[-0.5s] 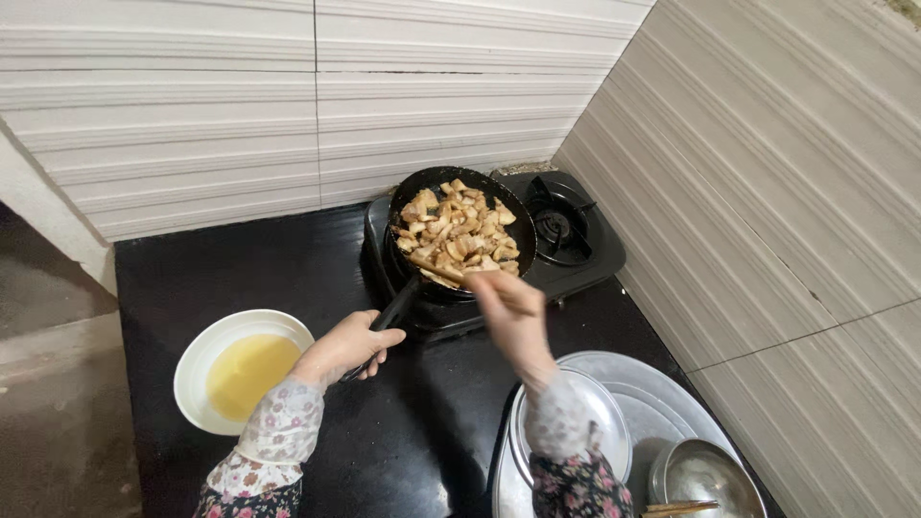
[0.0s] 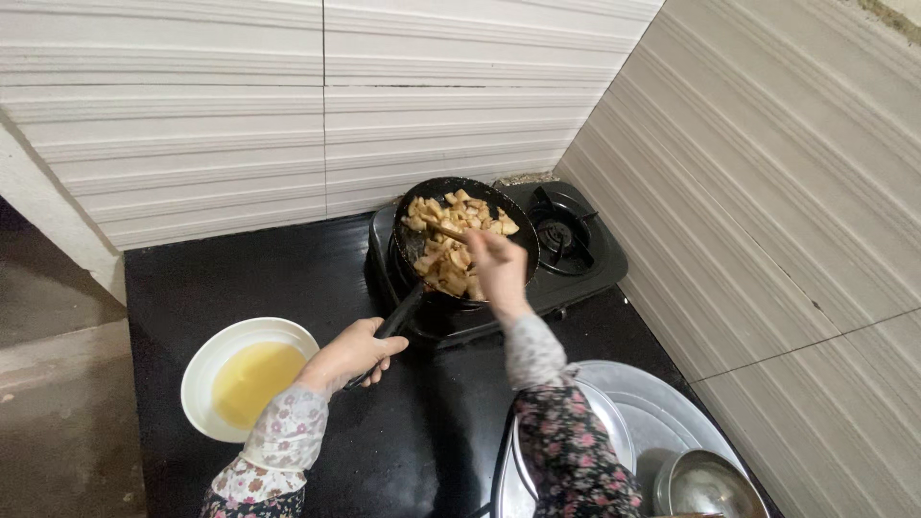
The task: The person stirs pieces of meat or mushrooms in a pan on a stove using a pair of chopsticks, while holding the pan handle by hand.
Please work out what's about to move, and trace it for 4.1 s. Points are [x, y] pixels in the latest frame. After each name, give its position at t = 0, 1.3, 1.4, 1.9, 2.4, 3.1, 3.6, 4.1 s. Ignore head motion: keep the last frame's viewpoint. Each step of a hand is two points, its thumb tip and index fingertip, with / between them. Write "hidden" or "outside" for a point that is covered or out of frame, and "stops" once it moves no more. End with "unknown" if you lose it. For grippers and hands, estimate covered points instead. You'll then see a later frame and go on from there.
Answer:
pair of wooden chopsticks: [460, 236] [481, 240] [497, 224] [579, 255] [532, 241] [542, 247] [478, 286] [528, 229]
right hand: [468, 235]/[467, 229] [474, 235]/[473, 231] [495, 214]/[492, 212] [606, 232]/[599, 237] [539, 234]/[531, 240] [544, 236]/[538, 234] [480, 323]/[478, 310] [529, 211]/[525, 211]

